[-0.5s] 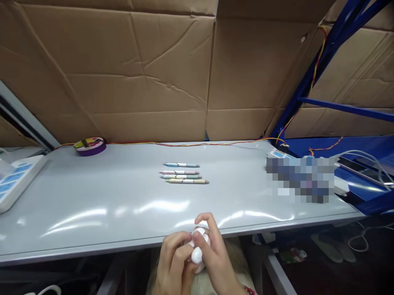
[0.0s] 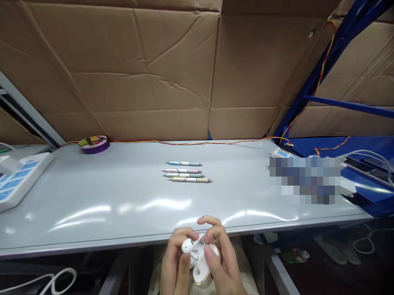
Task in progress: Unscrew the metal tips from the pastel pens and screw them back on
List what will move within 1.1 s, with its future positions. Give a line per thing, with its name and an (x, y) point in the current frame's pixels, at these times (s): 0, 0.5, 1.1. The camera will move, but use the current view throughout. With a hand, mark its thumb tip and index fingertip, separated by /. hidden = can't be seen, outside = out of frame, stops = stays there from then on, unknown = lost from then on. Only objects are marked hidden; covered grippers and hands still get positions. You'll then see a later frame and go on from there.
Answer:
white earbud charging case: (202, 259) (209, 265) (210, 257)
white wireless earbud: (187, 246) (198, 266) (206, 264)
left hand: (187, 249)/(196, 249) (192, 266)/(197, 265) (195, 275)/(190, 255)
right hand: (207, 244)/(203, 249) (207, 260)/(199, 259) (216, 252)/(204, 247)

